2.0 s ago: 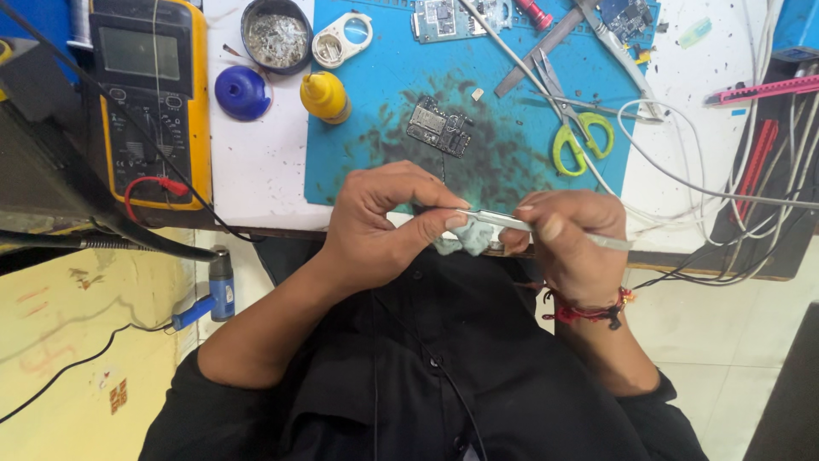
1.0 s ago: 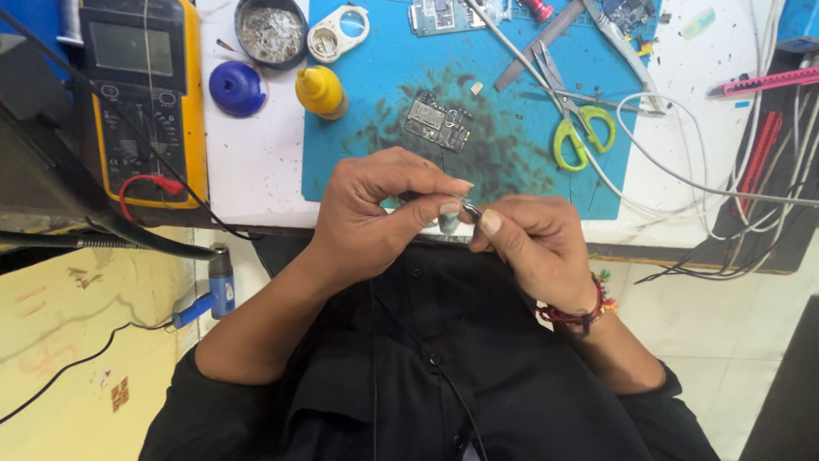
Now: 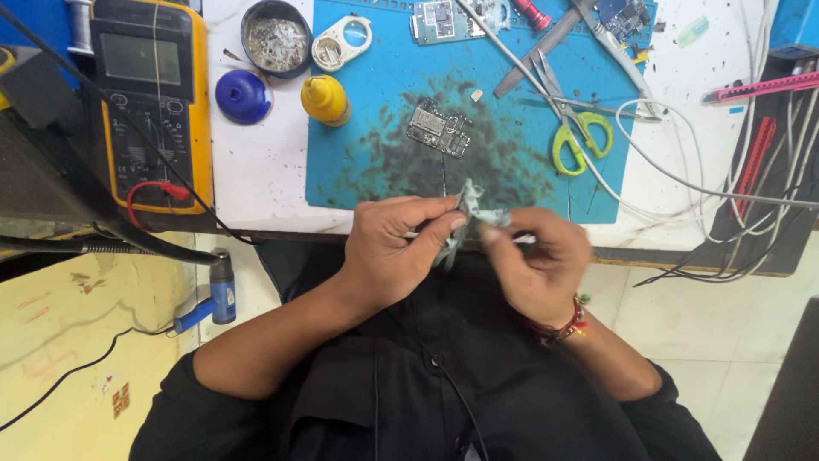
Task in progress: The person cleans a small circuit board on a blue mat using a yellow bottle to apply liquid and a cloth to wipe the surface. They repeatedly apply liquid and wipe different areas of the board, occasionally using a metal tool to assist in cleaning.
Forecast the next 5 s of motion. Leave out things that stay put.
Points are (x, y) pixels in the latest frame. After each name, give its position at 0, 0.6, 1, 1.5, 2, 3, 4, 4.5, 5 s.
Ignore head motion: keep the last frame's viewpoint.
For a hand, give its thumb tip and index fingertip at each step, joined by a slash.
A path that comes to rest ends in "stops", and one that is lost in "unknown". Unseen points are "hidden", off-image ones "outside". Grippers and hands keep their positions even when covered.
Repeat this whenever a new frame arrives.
yellow squeeze bottle: (326, 100) (326, 100) (326, 100) (326, 100) (326, 100) (326, 100) (326, 100) (376, 120) (368, 126)
light blue-grey cloth: (466, 220) (479, 230) (476, 198) (566, 208) (546, 231) (514, 239) (539, 180) (519, 178) (503, 181)
metal tweezers: (522, 238) (554, 235) (576, 233) (604, 230) (558, 236) (520, 259) (543, 206) (528, 204) (515, 204)
left hand: (460, 220)/(463, 200) (473, 234)/(474, 216) (464, 247)/(457, 225) (453, 215)/(456, 186) (450, 198)/(456, 197) (429, 193)/(435, 187) (358, 129)/(305, 79) (360, 136)/(371, 104) (356, 143)/(361, 112)
right hand: (487, 227)/(490, 216) (511, 223)/(472, 192) (464, 233)/(453, 186) (514, 180)/(511, 157) (495, 220)/(502, 202) (471, 234)/(480, 213) (508, 177)/(511, 163) (491, 175)/(492, 164) (475, 179)/(480, 170)

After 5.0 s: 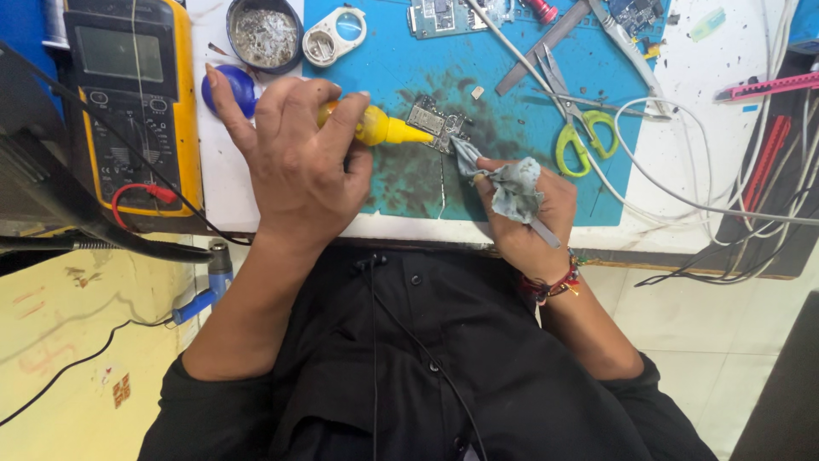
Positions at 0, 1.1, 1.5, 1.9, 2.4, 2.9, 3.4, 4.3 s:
yellow squeeze bottle: (366, 125) (301, 101) stops
left hand: (353, 142)/(359, 110) (384, 169)/(377, 153) (415, 165)/(432, 124) stops

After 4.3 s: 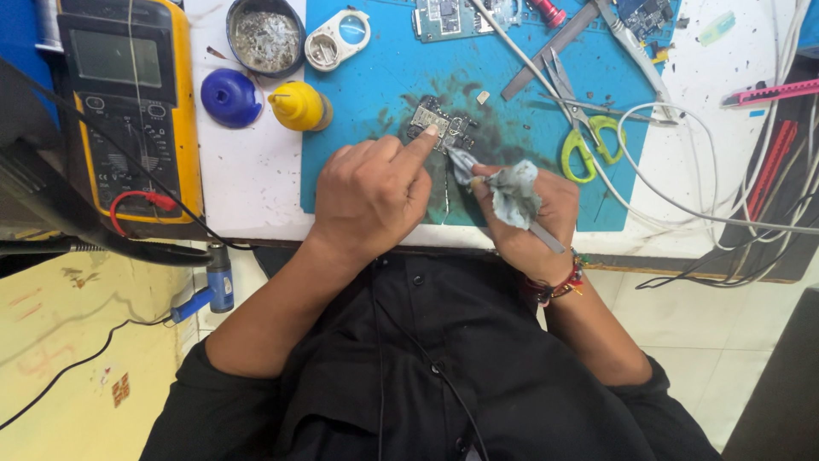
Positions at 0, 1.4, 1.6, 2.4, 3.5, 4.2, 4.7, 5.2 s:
metal tweezers: (523, 216) (533, 222) (532, 223) (531, 223) (534, 229) (523, 219) (518, 218) (526, 212)
right hand: (476, 183)/(482, 173) (486, 181)/(492, 176) (485, 183)/(493, 178) (485, 185)/(494, 181) (487, 186)/(499, 186) (477, 185)/(485, 177) (474, 178)/(481, 170) (477, 179)/(482, 167)

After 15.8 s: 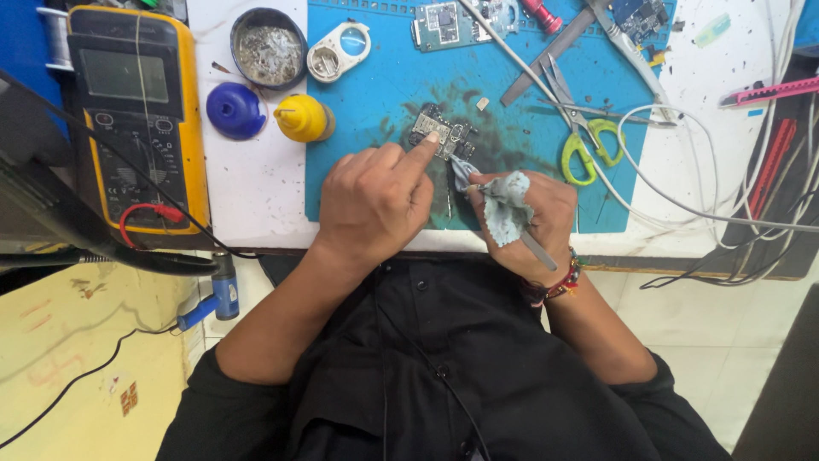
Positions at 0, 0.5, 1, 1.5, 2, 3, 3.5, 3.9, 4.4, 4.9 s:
yellow squeeze bottle: (305, 119) (305, 119) (305, 119) (305, 119) (305, 119) (305, 119) (305, 119) (305, 119) (338, 141) (371, 144)
light blue-grey cloth: (502, 202) (511, 202) (513, 198) (538, 188) (562, 189) (569, 191) (564, 192) (552, 186) (528, 185) (521, 187)
metal tweezers: (518, 229) (525, 233) (527, 230) (544, 227) (561, 231) (567, 232) (562, 233) (555, 227) (537, 222) (534, 224)
left hand: (420, 174)/(435, 138) (421, 173)/(436, 137) (420, 174)/(435, 136) (421, 173)/(436, 92) (410, 179)/(427, 151) (439, 168)/(477, 89) (453, 182)/(437, 99) (432, 207)/(403, 182) (360, 153)/(318, 114) (347, 152)/(371, 120)
right hand: (473, 190)/(483, 186) (481, 188)/(490, 186) (482, 185)/(491, 183) (503, 176)/(507, 167) (530, 175)/(530, 162) (537, 176)/(539, 163) (529, 177)/(532, 164) (516, 175)/(518, 165) (493, 177)/(497, 170) (486, 176)/(490, 171)

